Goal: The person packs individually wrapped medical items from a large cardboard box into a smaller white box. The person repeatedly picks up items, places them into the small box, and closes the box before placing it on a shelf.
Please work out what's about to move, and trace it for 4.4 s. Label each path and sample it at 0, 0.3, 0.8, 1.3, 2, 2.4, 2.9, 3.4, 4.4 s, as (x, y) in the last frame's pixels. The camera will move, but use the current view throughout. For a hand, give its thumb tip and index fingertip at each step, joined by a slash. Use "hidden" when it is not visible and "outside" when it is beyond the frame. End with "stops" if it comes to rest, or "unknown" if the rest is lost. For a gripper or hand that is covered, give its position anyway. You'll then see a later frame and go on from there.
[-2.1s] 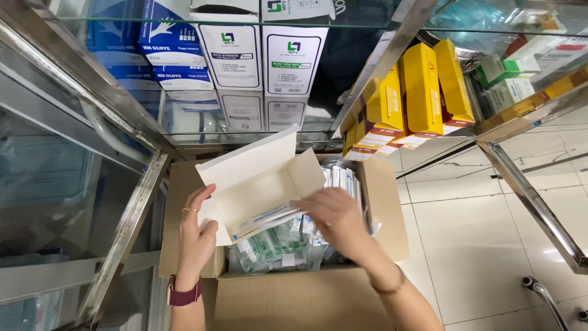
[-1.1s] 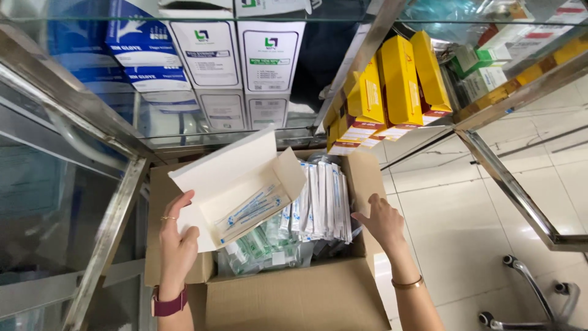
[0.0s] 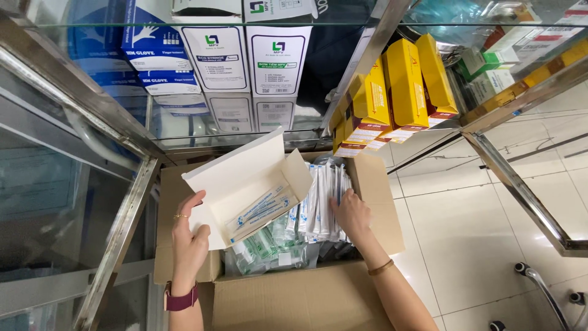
bunch of white-and-blue syringe packets: (342, 193) (343, 190) (297, 192) (242, 216) (249, 208) (252, 200) (254, 198) hidden hidden
white-and-blue syringe packet: hidden hidden hidden hidden hidden hidden (331, 197) (257, 221) (264, 214)
right hand: (334, 200)/(347, 199) (349, 198)/(358, 200) (303, 213)/(304, 205) (259, 207)/(253, 203) (259, 208)/(243, 192) (324, 181)/(330, 182) (330, 206)/(336, 206) (278, 222)/(267, 212) (341, 196)/(350, 199)

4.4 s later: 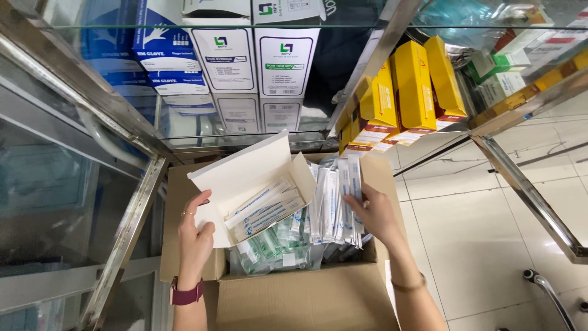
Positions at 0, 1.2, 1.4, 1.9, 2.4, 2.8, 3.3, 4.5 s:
bunch of white-and-blue syringe packets: (350, 190) (264, 196) (264, 199) (262, 198) hidden hidden hidden hidden
white-and-blue syringe packet: hidden hidden (325, 195) (327, 196) (280, 217) (252, 203) (248, 206) hidden
right hand: (346, 198)/(355, 200) (331, 182)/(342, 185) (314, 206)/(334, 193) (325, 197)/(332, 201) (288, 224)/(292, 212) (265, 216)/(269, 209) (265, 195)/(264, 193) (342, 199)/(351, 197)

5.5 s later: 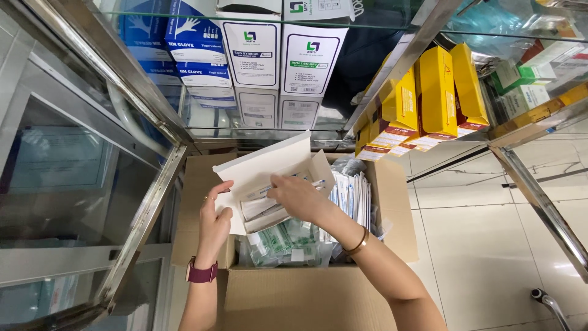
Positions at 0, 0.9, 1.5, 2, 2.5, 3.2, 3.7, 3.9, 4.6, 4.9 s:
bunch of white-and-blue syringe packets: (268, 208) (272, 202) (284, 199) (283, 199) (281, 201) hidden hidden hidden hidden hidden
bunch of white-and-blue syringe packets: hidden hidden hidden (367, 206) (384, 197) (268, 199) (274, 182) (282, 164) (266, 196) (272, 200)
right hand: (284, 198)/(274, 198) (295, 195)/(287, 186) (353, 210)/(377, 196) (367, 213)/(374, 214) (378, 199)/(379, 196) (278, 206)/(277, 197) (276, 189)/(279, 186) (281, 179)/(285, 179) (280, 196)/(273, 191) (296, 214)/(294, 207)

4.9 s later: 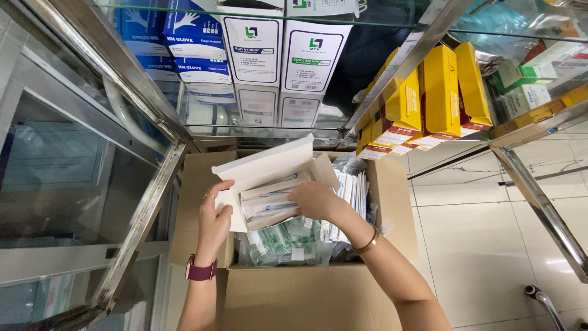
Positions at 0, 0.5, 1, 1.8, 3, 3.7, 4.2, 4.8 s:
bunch of white-and-blue syringe packets: hidden hidden hidden (366, 203) (285, 193) hidden hidden hidden
right hand: (297, 211)/(295, 204) (288, 209)/(281, 199) (286, 198)/(279, 190) (361, 207)/(373, 206) (301, 212)/(293, 205) (362, 205)/(371, 206) (357, 207)/(369, 204) (354, 208)/(370, 206)

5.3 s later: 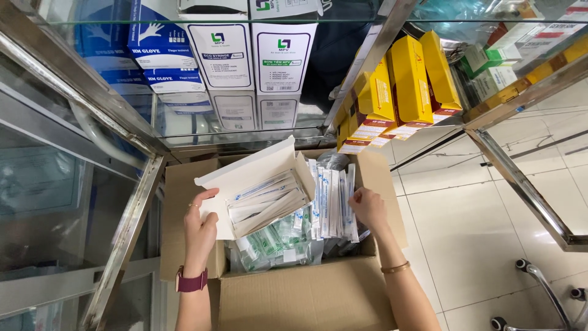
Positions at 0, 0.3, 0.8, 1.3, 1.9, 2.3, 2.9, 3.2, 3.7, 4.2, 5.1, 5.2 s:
bunch of white-and-blue syringe packets: hidden hidden hidden (342, 198) (342, 197) (273, 207) (270, 205) hidden hidden hidden hidden hidden
bunch of white-and-blue syringe packets: hidden hidden hidden hidden hidden hidden hidden (333, 199) (362, 181) (256, 198) stops
right hand: (351, 199)/(355, 199) (337, 195)/(334, 189) (333, 186)/(330, 180) (331, 200)/(347, 208) (338, 202)/(347, 203) (293, 220)/(277, 205) (337, 193)/(346, 198) (322, 208)/(343, 203) (356, 193)/(360, 194) (270, 202)/(266, 198) (271, 193)/(258, 182) (270, 202)/(262, 178)

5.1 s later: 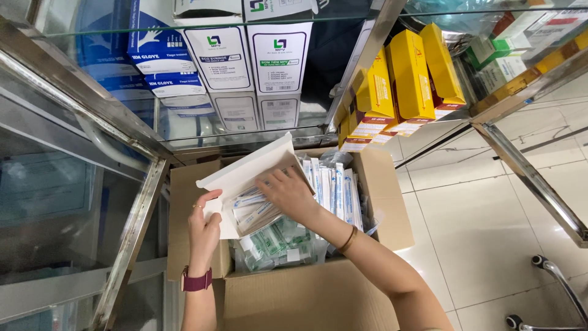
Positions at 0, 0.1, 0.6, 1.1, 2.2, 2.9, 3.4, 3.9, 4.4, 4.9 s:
bunch of white-and-blue syringe packets: (259, 200) (260, 200) (267, 190) (265, 189) hidden hidden hidden hidden hidden hidden
bunch of white-and-blue syringe packets: hidden hidden hidden (341, 197) (245, 226) (270, 204) hidden hidden hidden hidden
bunch of white-and-blue syringe packets: hidden hidden hidden hidden hidden hidden hidden (352, 197) (354, 198) (300, 205)
right hand: (272, 194)/(259, 183) (272, 203)/(263, 179) (308, 243)/(308, 239) (332, 198)/(347, 198) (263, 221)/(254, 215) (302, 190)/(299, 184) (339, 202)/(355, 194) (345, 199)/(358, 196) (346, 201)/(357, 193) (329, 211)/(319, 201)

